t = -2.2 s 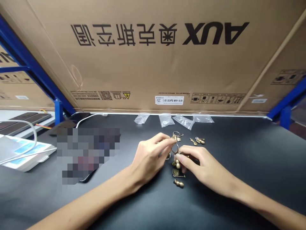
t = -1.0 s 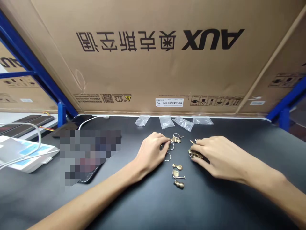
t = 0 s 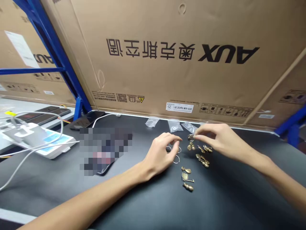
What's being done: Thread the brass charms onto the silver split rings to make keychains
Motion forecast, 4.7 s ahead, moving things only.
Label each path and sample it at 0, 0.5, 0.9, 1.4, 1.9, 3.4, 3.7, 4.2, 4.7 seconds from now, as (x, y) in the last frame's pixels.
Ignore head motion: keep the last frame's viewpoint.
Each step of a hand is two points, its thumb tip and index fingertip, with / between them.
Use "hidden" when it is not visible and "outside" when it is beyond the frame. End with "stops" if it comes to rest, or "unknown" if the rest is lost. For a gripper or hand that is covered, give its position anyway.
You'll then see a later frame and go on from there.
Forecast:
silver split ring: (191, 137) (188, 141) (190, 144) (188, 146) (188, 148) (188, 147) (187, 149) (184, 151) (180, 148)
bunch of brass charms: (191, 146) (197, 146) (197, 148) (198, 150) hidden (190, 163) (195, 160) (188, 162) (190, 163)
left hand: (178, 144)/(182, 143) (189, 146)/(190, 149) (192, 148)/(191, 154) (192, 147)/(191, 152) (190, 144)/(186, 156) (188, 152)/(187, 154) (181, 151)/(181, 151) (186, 147)/(188, 149) (175, 141)/(184, 142)
right hand: (195, 137)/(195, 139) (194, 148)/(187, 141) (191, 149)/(187, 149) (194, 149)/(188, 148) (196, 149)/(190, 147) (192, 151)/(196, 167) (195, 149)/(198, 166) (191, 155)/(197, 172) (196, 152)/(201, 171)

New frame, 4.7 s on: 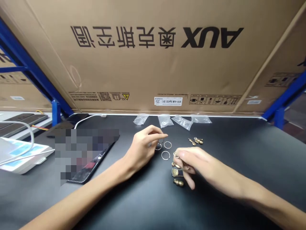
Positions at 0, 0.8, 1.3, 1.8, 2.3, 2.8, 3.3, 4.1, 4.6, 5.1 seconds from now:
bunch of brass charms: (177, 160) (181, 152) stops
left hand: (160, 139)/(169, 139) (156, 154)/(156, 160) (147, 131)/(138, 137) (146, 131)/(137, 136) (150, 138)/(141, 143) (150, 138)/(143, 145) (150, 138)/(142, 145) (151, 138)/(143, 146) (152, 139)/(145, 147) (156, 144)/(154, 148)
right hand: (179, 149)/(185, 169) (180, 156)/(181, 151) (202, 124)/(205, 128) (196, 129)/(203, 140) (197, 130)/(205, 141) (196, 130)/(204, 141) (197, 129)/(203, 141) (197, 130)/(204, 141) (197, 130)/(204, 141) (197, 134)/(198, 138)

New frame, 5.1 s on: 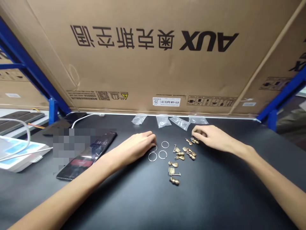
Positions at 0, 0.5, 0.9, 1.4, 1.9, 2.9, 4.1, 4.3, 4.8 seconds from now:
silver split ring: (153, 148) (152, 145) (166, 147) (171, 151) (165, 141) (166, 143) (165, 139) (165, 141) (166, 142)
brass pouch charm: (194, 139) (189, 133) (172, 150) (175, 152) (172, 151) (165, 148) hidden hidden (166, 152)
brass gourd charm: (196, 141) (196, 141) (196, 141) (196, 141) (195, 141) (184, 148) hidden hidden (167, 155)
brass key charm: (189, 142) (189, 142) (189, 142) (189, 142) (189, 142) hidden (189, 141) (188, 142) (181, 139)
left hand: (154, 143)/(152, 147) (148, 144)/(147, 146) (164, 150)/(164, 152) (172, 155)/(173, 161) (163, 147)/(163, 149) (163, 152)/(163, 153) (164, 145)/(163, 147) (165, 146)/(163, 147) (163, 149)/(162, 150)
right hand: (194, 134)/(195, 138) (190, 132)/(188, 135) (175, 152)/(172, 154) (178, 151)/(174, 154) (197, 136)/(196, 138) (184, 143)/(181, 146) (191, 139)/(189, 139) (190, 140)/(188, 142) (185, 139)/(185, 141)

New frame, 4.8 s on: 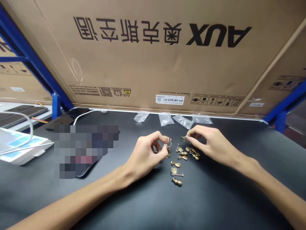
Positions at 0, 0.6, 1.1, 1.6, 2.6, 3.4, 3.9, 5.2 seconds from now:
silver split ring: (169, 141) (170, 145) (169, 145) (169, 142) (171, 145) (173, 148) (172, 147) (169, 146)
brass pouch charm: (169, 151) hidden hidden (170, 147) (172, 152) (174, 156) (172, 154) (170, 156)
brass gourd charm: (169, 154) hidden hidden hidden (172, 155) (175, 158) (171, 156) (171, 158)
brass key charm: (185, 138) (175, 148) (173, 148) (173, 148) (178, 148) (176, 155) (173, 152) (173, 156)
left hand: (166, 148)/(165, 149) (170, 156)/(169, 158) (169, 155)/(169, 159) (165, 150)/(166, 152) (170, 151)/(171, 153) (171, 154)/(173, 154) (168, 145)/(169, 147) (166, 146)/(159, 158)
right hand: (189, 139)/(188, 140) (178, 148)/(177, 154) (178, 148)/(176, 153) (183, 145)/(179, 146) (183, 144)/(182, 147) (180, 153)/(176, 153) (181, 151)/(178, 152) (179, 157)/(178, 159)

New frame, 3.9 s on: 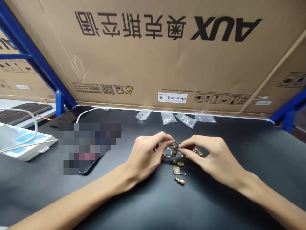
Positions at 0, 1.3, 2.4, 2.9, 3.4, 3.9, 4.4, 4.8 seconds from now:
silver split ring: (174, 145) (172, 144) (200, 132) hidden hidden hidden hidden hidden
silver split ring: hidden hidden (157, 154) (177, 140) (181, 142) (183, 146) stops
brass pouch charm: (175, 152) (173, 154) (202, 139) hidden hidden hidden hidden hidden
brass gourd charm: (174, 154) (174, 157) (204, 142) stops
left hand: (170, 143)/(172, 145) (168, 144)/(162, 156) (161, 141)/(166, 144) (172, 145)/(174, 146) (183, 144)/(182, 148) (185, 147)/(185, 153) (185, 151)/(183, 155) (185, 151)/(183, 156)
right hand: (184, 150)/(180, 150) (181, 155)/(181, 158) (200, 129)/(195, 128) (184, 142)/(180, 139) (184, 142)/(184, 150) (185, 144)/(187, 155) (184, 146)/(188, 158) (186, 144)/(190, 156)

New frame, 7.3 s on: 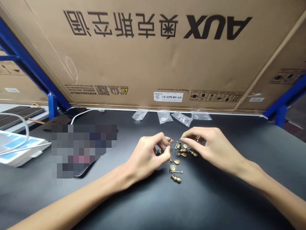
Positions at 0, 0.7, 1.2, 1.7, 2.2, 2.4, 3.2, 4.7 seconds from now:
brass pouch charm: (185, 146) (185, 146) (185, 146) (185, 146) (185, 146) (185, 146) (185, 146) (178, 145)
brass gourd charm: (194, 153) (194, 153) (194, 153) (187, 149) (177, 147) (175, 149) (172, 145) hidden
small brass charm: (182, 142) (173, 147) (169, 144) (170, 147) (170, 146) (170, 146) (170, 145) hidden
left hand: (169, 149)/(167, 152) (172, 148)/(171, 151) (170, 143)/(166, 147) (169, 147)/(166, 150) (171, 154)/(171, 156) (170, 154)/(171, 155) (171, 138)/(166, 144) (168, 151)/(169, 152)
right hand: (185, 139)/(183, 143) (183, 148)/(178, 148) (194, 139)/(191, 140) (192, 147)/(190, 150) (183, 148)/(179, 149) (182, 152)/(176, 151) (190, 139)/(186, 139) (180, 144)/(178, 147)

